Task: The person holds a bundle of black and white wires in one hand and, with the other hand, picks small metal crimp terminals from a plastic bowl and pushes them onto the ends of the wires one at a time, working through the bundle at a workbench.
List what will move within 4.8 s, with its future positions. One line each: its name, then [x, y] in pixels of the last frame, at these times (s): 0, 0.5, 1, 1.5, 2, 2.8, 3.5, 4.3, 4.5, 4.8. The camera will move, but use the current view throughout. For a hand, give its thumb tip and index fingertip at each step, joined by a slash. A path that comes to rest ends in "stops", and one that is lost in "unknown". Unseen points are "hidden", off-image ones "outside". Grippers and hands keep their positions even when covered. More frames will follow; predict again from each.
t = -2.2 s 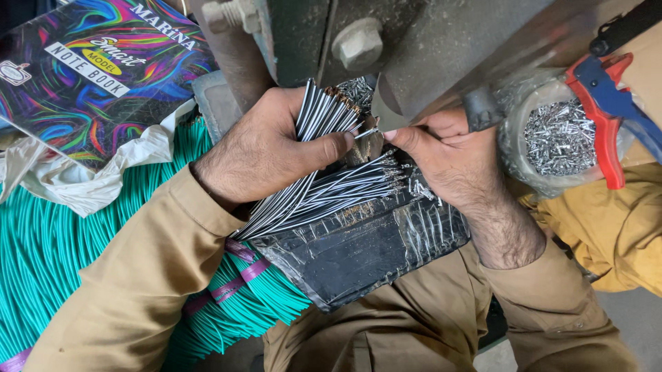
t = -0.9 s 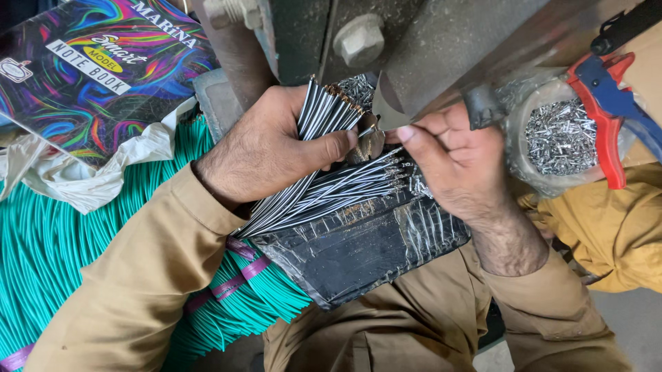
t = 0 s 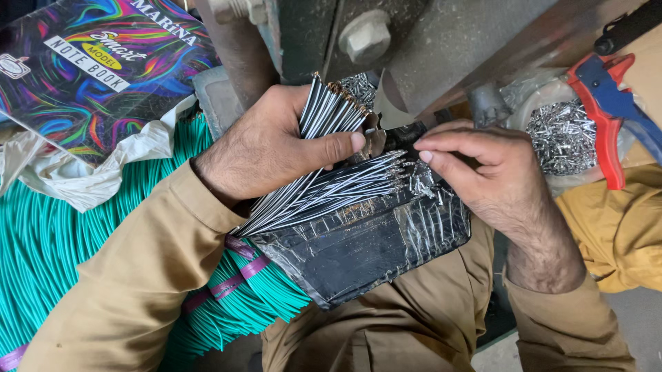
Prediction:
left hand: [357, 146]/[362, 139] [358, 145]/[363, 137] [353, 141]/[351, 133] [349, 142]/[347, 137] [356, 144]/[363, 138] [353, 138]/[354, 132] stops
right hand: [425, 155]/[421, 143] [444, 162]/[446, 150] [406, 132]/[404, 115] [394, 135]/[399, 118] [436, 166]/[433, 153] [399, 129]/[397, 115] [411, 150]/[409, 140] [423, 125]/[422, 125] [403, 128]/[402, 117] [394, 131]/[394, 120]

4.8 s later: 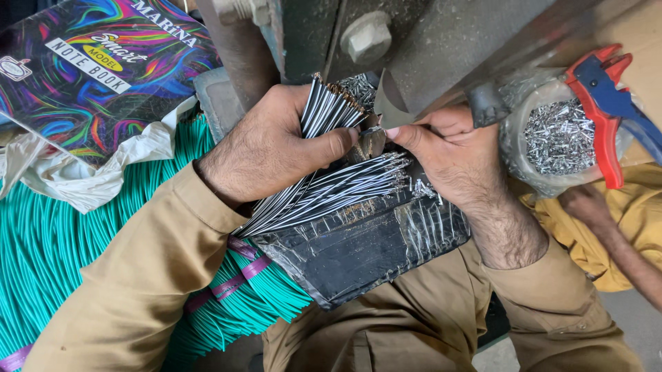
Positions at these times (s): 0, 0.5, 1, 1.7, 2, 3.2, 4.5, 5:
left hand: [352, 140]/[354, 137] [363, 156]/[355, 142] [359, 149]/[363, 138] [352, 139]/[358, 127] [350, 141]/[349, 132] [360, 146]/[362, 140] [355, 138]/[355, 129] [352, 140]/[353, 131]
right hand: [394, 131]/[393, 121] [416, 159]/[413, 148] [436, 149]/[432, 133] [392, 131]/[392, 112] [392, 132]/[395, 112] [446, 151]/[442, 142] [402, 127]/[401, 111] [393, 133]/[392, 119]

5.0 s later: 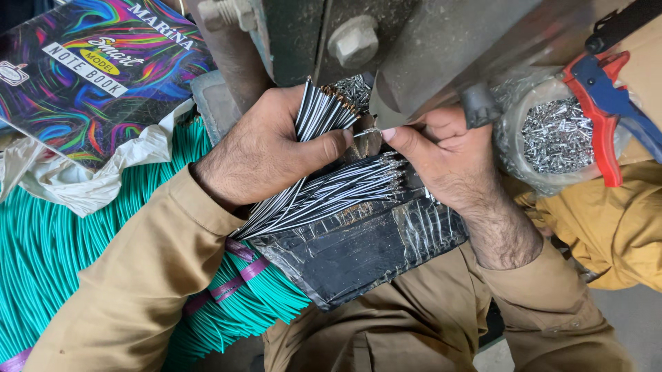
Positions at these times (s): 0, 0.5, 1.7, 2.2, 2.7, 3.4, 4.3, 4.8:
right hand: [391, 133]/[390, 119] [427, 175]/[428, 164] [395, 124]/[392, 106] [387, 129]/[384, 119] [386, 134]/[385, 125] [429, 167]/[429, 154] [422, 129]/[426, 120] [381, 126]/[380, 125]

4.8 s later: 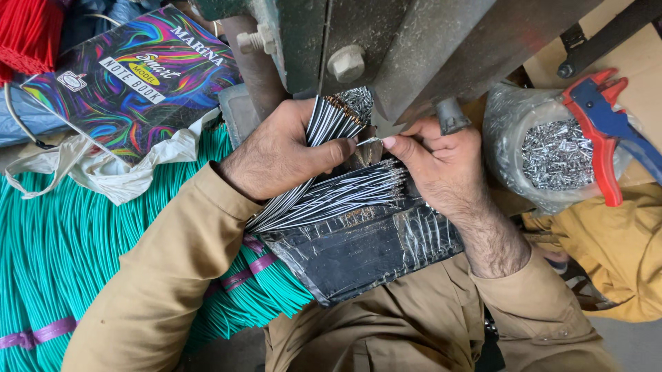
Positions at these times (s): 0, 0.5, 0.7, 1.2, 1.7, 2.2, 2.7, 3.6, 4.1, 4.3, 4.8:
left hand: [350, 148]/[354, 141] [346, 148]/[347, 143] [361, 161]/[363, 151] [356, 153]/[357, 149] [352, 148]/[355, 144] [350, 148]/[356, 139] [356, 153]/[355, 149] [354, 148]/[357, 142] [363, 158]/[363, 145] [362, 152]/[364, 148] [361, 151]/[359, 149]
right hand: [390, 140]/[389, 139] [391, 146]/[394, 150] [421, 155]/[419, 147] [421, 164]/[422, 158] [391, 141]/[392, 139] [388, 142]/[390, 140] [450, 180]/[451, 163] [393, 140]/[397, 139] [427, 169]/[424, 157] [429, 185]/[426, 175] [432, 180]/[427, 174]

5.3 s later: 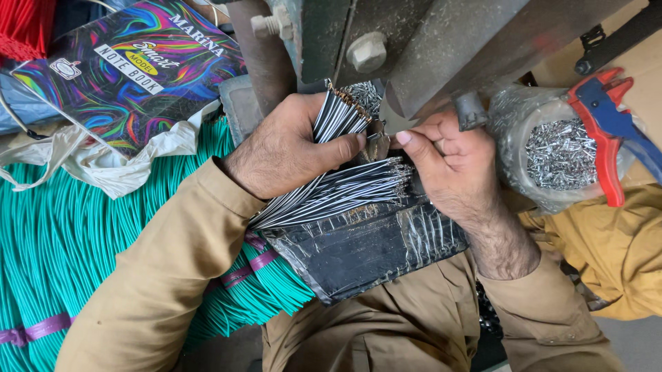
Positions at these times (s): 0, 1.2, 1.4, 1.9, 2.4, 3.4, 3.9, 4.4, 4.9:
right hand: [405, 136]/[409, 135] [435, 163]/[432, 152] [436, 139]/[434, 133] [397, 135]/[394, 124] [395, 138]/[393, 131] [437, 185]/[442, 174] [425, 137]/[420, 133] [395, 136]/[394, 132] [404, 152]/[400, 142]

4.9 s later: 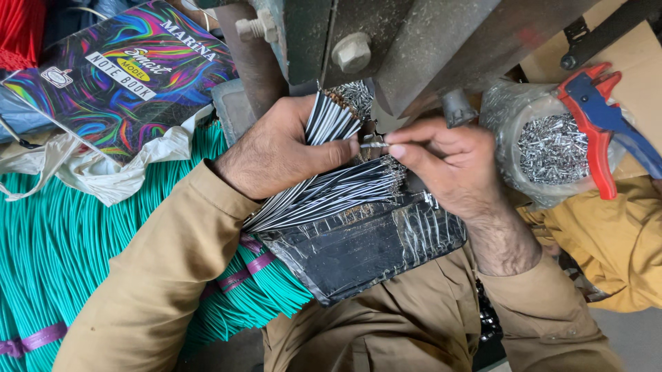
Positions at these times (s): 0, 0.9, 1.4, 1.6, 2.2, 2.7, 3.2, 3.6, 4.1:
right hand: [399, 151]/[395, 141] [422, 140]/[419, 133] [391, 135]/[389, 121] [391, 137]/[394, 120] [428, 198]/[428, 180] [423, 144]/[422, 139] [391, 137]/[390, 130] [390, 141]/[390, 135] [436, 178]/[434, 165]

